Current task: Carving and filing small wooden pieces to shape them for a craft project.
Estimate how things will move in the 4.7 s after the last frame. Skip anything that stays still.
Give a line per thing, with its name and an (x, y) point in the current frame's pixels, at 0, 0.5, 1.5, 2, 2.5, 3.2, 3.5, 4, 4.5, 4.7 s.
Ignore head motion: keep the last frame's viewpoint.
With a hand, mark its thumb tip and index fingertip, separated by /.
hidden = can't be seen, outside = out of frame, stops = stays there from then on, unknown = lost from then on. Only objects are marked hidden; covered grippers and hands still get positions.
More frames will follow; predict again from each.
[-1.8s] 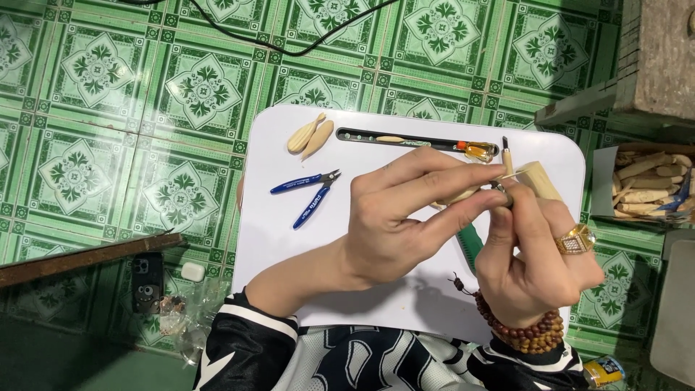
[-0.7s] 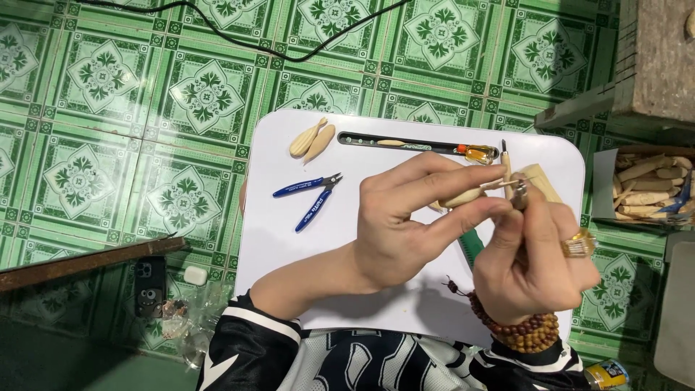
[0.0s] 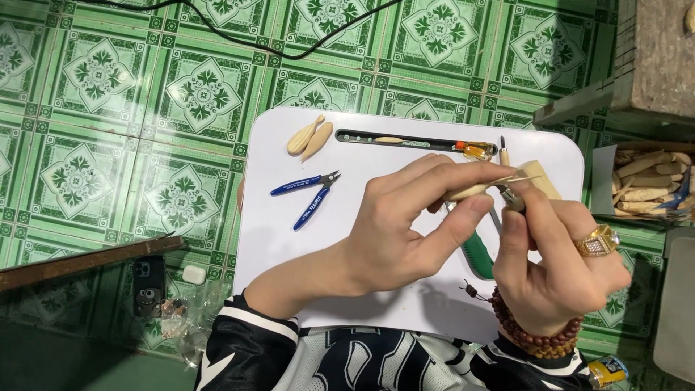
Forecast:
small wooden piece with thin stem: (474, 191) (464, 188) (461, 185) (459, 187) (458, 187) (458, 185) (459, 183) (456, 172) (449, 167) (455, 172)
craft knife with metal collar: (513, 200) (504, 195) (508, 195) (508, 197) (503, 194) (501, 189) (498, 184) (499, 179) (488, 179) (491, 178)
left hand: (483, 208)/(501, 172) (485, 201)/(492, 173) (485, 198)/(490, 172) (486, 197)/(490, 170) (484, 198)/(485, 170) (485, 193)/(485, 164) (485, 189)/(483, 159) (484, 185)/(485, 159) (461, 179)/(471, 158) (470, 181)/(492, 155)
right hand: (512, 200)/(519, 181) (506, 196)/(516, 178) (511, 191)/(515, 175) (512, 192)/(515, 174) (510, 190)/(517, 176) (502, 188)/(512, 170) (499, 186)/(510, 166) (494, 186)/(501, 164) (487, 183)/(490, 166) (491, 183)/(495, 165)

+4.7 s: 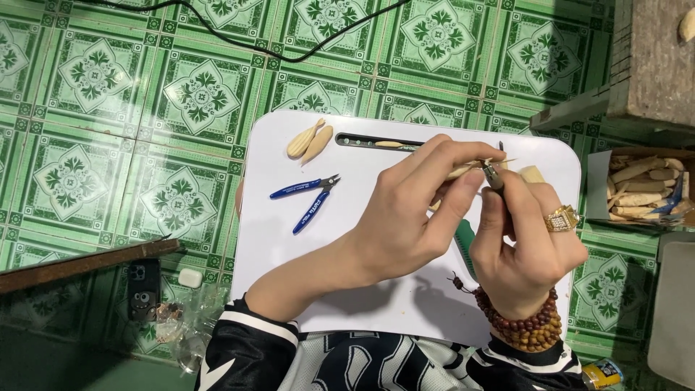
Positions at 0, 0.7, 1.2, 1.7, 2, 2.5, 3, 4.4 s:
small wooden piece with thin stem: (458, 172) (455, 183) (463, 180) (470, 207) (476, 212) (459, 193) (457, 203) (459, 204)
craft knife with metal collar: (493, 178) (491, 189) (550, 186) (565, 203) (591, 208) (520, 208) (504, 209) (500, 208)
left hand: (474, 181)/(496, 155) (481, 187)/(483, 169) (478, 192)/(496, 167) (481, 215)/(501, 156) (491, 233)/(507, 187) (477, 201)/(486, 181) (482, 213)/(494, 185) (480, 211)/(496, 184)
right hand: (493, 183)/(497, 166) (489, 193)/(496, 175) (537, 195)/(540, 169) (521, 215)/(517, 187) (530, 209)/(524, 202) (515, 208)/(522, 194) (498, 204)/(509, 195) (496, 204)/(503, 194)

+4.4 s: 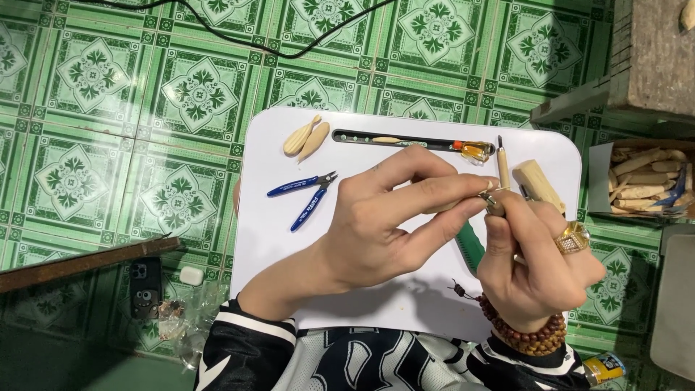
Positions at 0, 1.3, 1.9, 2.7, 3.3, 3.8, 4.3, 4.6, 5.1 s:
small wooden piece with thin stem: (451, 204) (452, 202) (463, 195) (451, 184) (469, 191) (460, 191) (444, 190) (447, 193) (447, 194)
craft knife with metal collar: (494, 206) (497, 205) (497, 206) (482, 199) (481, 206) (484, 206) (481, 204) (484, 207) (489, 207)
left hand: (472, 210)/(486, 184) (463, 215)/(486, 180) (472, 216)/(482, 182) (460, 203)/(481, 174) (465, 208)/(490, 185) (468, 208)/(492, 179) (456, 206)/(473, 168) (467, 211)/(471, 178) (474, 211)/(468, 181)
right hand: (490, 203)/(497, 193) (493, 204)/(501, 191) (492, 206)/(499, 191) (478, 200)/(486, 187) (478, 209)/(488, 199) (475, 210)/(485, 193) (476, 207)/(480, 189) (477, 207)/(481, 189) (481, 206)/(489, 190)

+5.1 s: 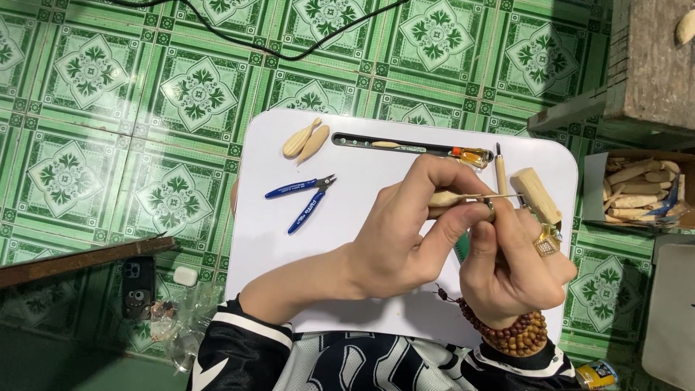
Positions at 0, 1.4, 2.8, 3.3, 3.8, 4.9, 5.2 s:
small wooden piece with thin stem: (450, 199) (472, 197) (463, 210) (460, 207) (463, 209) (497, 198) (512, 213)
craft knife with metal collar: (490, 212) (536, 206) (494, 218) (492, 217) (493, 215) (544, 206) (559, 192)
left hand: (476, 216)/(471, 186) (477, 216)/(495, 179) (478, 219)/(482, 196) (468, 220)/(480, 192) (479, 227)/(475, 189) (480, 211)/(487, 206) (483, 225)/(499, 218)
right hand: (482, 211)/(490, 195) (493, 223)/(489, 221) (485, 218)/(483, 206) (484, 222)/(474, 209) (486, 222)/(478, 222) (522, 216)/(506, 192) (527, 212)/(508, 207)

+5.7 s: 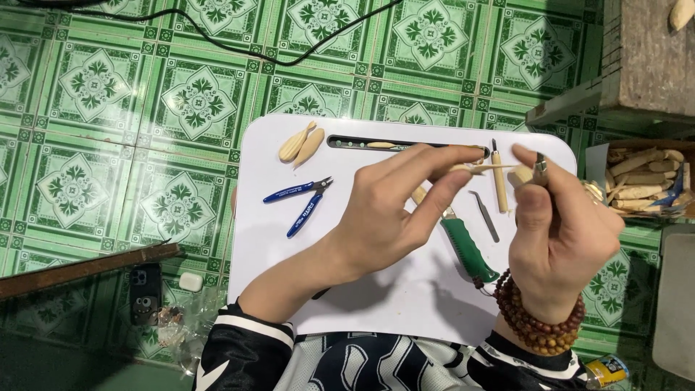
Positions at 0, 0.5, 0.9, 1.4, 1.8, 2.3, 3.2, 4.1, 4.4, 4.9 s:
small wooden piece with thin stem: (471, 168) (449, 174) (440, 175) (439, 174) (437, 176) (441, 175) (433, 184) (443, 179) (443, 181) (440, 188)
craft knife with metal collar: (540, 174) (477, 189) (475, 186) (475, 187) (474, 187) (472, 184) (505, 181) (481, 189) stops
left hand: (464, 182)/(478, 151) (448, 185)/(471, 163) (458, 188)/(468, 161) (457, 188)/(468, 160) (457, 188)/(468, 164) (461, 193)/(474, 160) (455, 190)/(468, 162) (453, 187)/(475, 166) (467, 192)/(478, 170) (468, 195)/(473, 175)
right hand: (525, 177)/(522, 149) (474, 191)/(478, 188) (472, 183)/(475, 178) (473, 185)/(475, 176) (473, 185)/(476, 173) (474, 187)/(474, 174) (498, 181)/(505, 162) (482, 188)/(483, 175) (482, 189)/(484, 177) (480, 192)/(487, 180)

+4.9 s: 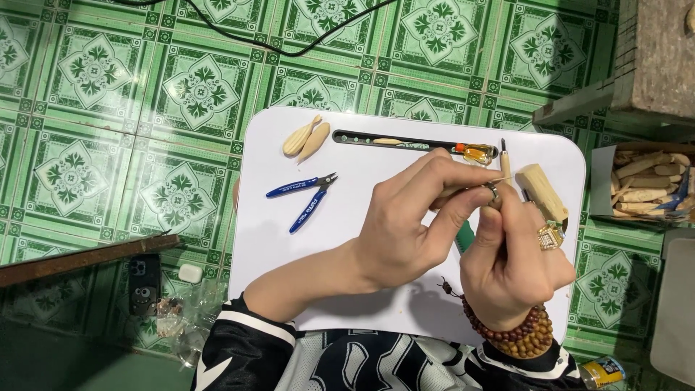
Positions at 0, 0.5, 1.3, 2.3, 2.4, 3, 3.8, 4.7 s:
left hand: (482, 199)/(489, 180) (481, 199)/(502, 173) (481, 202)/(499, 176) (485, 207)/(500, 175) (483, 207)/(498, 175) (494, 216)/(498, 175) (471, 200)/(500, 173) (466, 200)/(491, 173)

